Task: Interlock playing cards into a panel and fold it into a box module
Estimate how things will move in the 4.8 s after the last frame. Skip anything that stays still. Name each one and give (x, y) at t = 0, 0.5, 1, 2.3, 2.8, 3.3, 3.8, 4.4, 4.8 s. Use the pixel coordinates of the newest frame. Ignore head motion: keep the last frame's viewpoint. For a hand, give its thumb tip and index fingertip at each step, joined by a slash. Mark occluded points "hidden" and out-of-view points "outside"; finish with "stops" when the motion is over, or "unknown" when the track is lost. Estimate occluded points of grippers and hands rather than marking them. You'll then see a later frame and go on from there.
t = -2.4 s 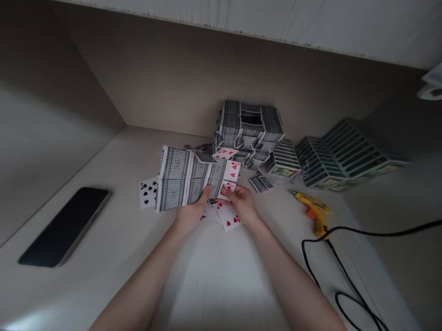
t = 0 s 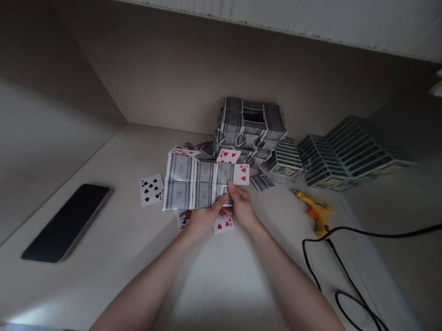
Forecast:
woven playing-card panel: (199, 182) (194, 182) (194, 172) (186, 167) (181, 166) (176, 165) (180, 165) stops
left hand: (229, 196)/(226, 206) (219, 193)/(215, 182) unknown
right hand: (231, 186)/(229, 201) (220, 191)/(222, 206) (223, 191)/(227, 205) (231, 186)/(231, 185) (228, 188)/(232, 190) (229, 188)/(233, 189) (218, 196)/(219, 196) (227, 185)/(226, 199) (223, 189)/(221, 200)

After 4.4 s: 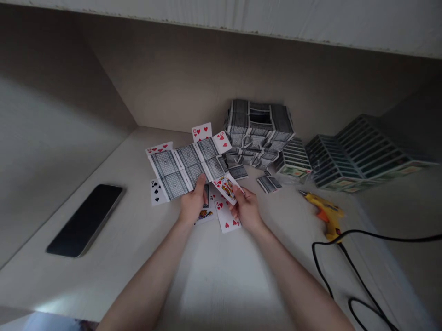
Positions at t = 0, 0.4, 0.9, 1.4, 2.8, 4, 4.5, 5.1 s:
woven playing-card panel: (188, 166) (188, 169) (188, 167) (190, 167) (199, 168) (208, 168) (208, 188) (208, 210)
hearts face card: (229, 188) (227, 191) (228, 189) (229, 190) (230, 198) (241, 190) (244, 197) (246, 192)
left hand: (205, 176)/(205, 202) (205, 178)/(202, 198) (207, 176)/(202, 198) (207, 176)/(201, 198) (214, 179)/(207, 200) (215, 195)/(224, 186) unknown
right hand: (235, 186)/(233, 200) (231, 190)/(228, 201) (229, 189)/(226, 202) (231, 190)/(226, 203) (226, 193)/(218, 200) (239, 189)/(237, 192) (241, 198)/(235, 198) (239, 191)/(238, 196)

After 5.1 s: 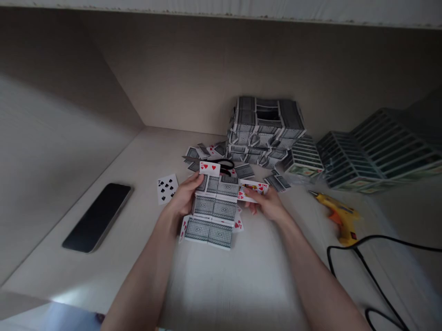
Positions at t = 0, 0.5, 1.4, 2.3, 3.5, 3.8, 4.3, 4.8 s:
woven playing-card panel: (213, 210) (215, 212) (215, 212) (216, 210) (221, 215) (212, 204) (204, 197) (205, 197)
hearts face card: (252, 191) (253, 192) (250, 190) (246, 190) (247, 196) (239, 179) (226, 171) (228, 173)
four of hearts card: (238, 221) (238, 221) (238, 221) (238, 221) (238, 221) (238, 221) (235, 216) (243, 190)
left hand: (208, 177)/(211, 170) (213, 180)/(215, 175) (216, 184)/(213, 177) (216, 183)/(213, 178) (222, 188)/(220, 180) (210, 180)/(208, 172) (200, 177)/(198, 169) (200, 175)/(198, 169)
right hand: (246, 190)/(245, 195) (245, 191)/(244, 193) (245, 189)/(244, 192) (244, 187)/(242, 193) (245, 180)/(242, 189) (256, 177)/(245, 182) (227, 221)/(229, 194) (246, 183)/(246, 192)

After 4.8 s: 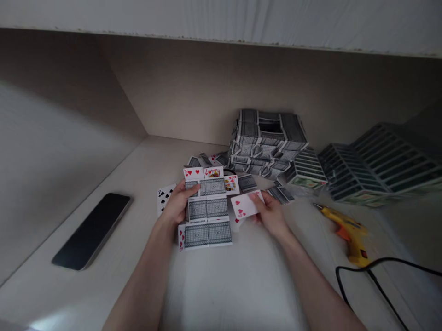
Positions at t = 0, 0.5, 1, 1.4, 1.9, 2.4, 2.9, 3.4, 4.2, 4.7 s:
woven playing-card panel: (207, 210) (207, 208) (208, 207) (198, 209) (201, 207) (203, 208) (207, 207) (209, 208) stops
hearts face card: (231, 185) (230, 183) (229, 182) (217, 175) (223, 177) (225, 178) (230, 182) (232, 185) (235, 186) (235, 186)
four of hearts card: (247, 204) (242, 202) (242, 206) (245, 196) (246, 197) (245, 198) (243, 204) (242, 205) stops
right hand: (250, 195)/(249, 204) (243, 201)/(244, 200) (242, 204)/(243, 207) (250, 196)/(248, 200) (249, 198)/(247, 204) (251, 198)/(250, 203) (244, 201)/(247, 206) (243, 202)/(246, 206) (235, 203)/(237, 208) (233, 204)/(234, 207)

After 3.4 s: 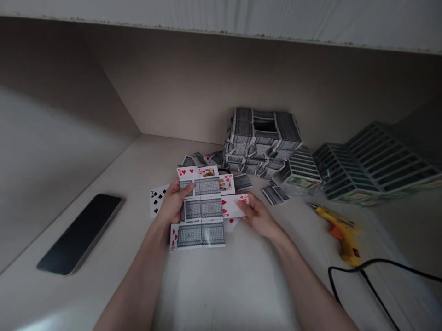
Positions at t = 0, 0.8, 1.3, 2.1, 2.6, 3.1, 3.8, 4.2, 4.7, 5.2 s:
woven playing-card panel: (202, 209) (205, 209) (206, 209) (209, 205) (211, 205) (211, 204) (189, 191) (192, 192) stops
hearts face card: (226, 185) (229, 186) (230, 186) (235, 182) (236, 182) (237, 182) (205, 159) (210, 163) stops
four of hearts card: (235, 206) (232, 208) (232, 207) (236, 204) (238, 205) (238, 205) (213, 180) (217, 182) stops
ace of hearts card: hidden hidden hidden hidden hidden hidden (229, 215) (230, 206) (238, 193) (233, 199)
left hand: (197, 185)/(195, 178) (201, 185)/(197, 179) (201, 185)/(198, 179) (199, 182)/(205, 183) (201, 181)/(207, 183) (202, 182)/(207, 183) (172, 173)/(183, 172) (176, 175)/(187, 173) stops
right hand: (237, 202)/(240, 206) (229, 203)/(231, 208) (227, 204)/(228, 208) (233, 201)/(232, 208) (234, 203)/(229, 205) (234, 202)/(230, 206) (215, 233)/(225, 194) (222, 218)/(229, 194) (243, 205)/(247, 185) (237, 211)/(242, 189)

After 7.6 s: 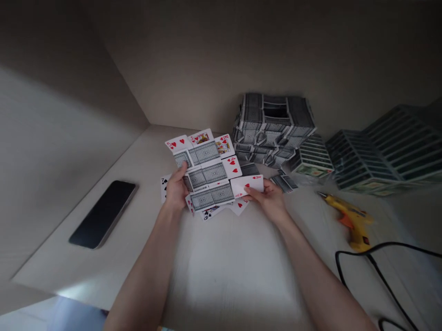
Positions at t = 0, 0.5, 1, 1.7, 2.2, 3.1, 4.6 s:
woven playing-card panel: (207, 176) (207, 176) (207, 175) (205, 176) (206, 177) (208, 177) (215, 179)
right hand: (245, 190)/(249, 186) (253, 182)/(254, 182) (249, 184)/(251, 184) (247, 184)/(248, 185) (245, 188)/(247, 192) (244, 188)/(247, 192) (239, 191)/(242, 198)

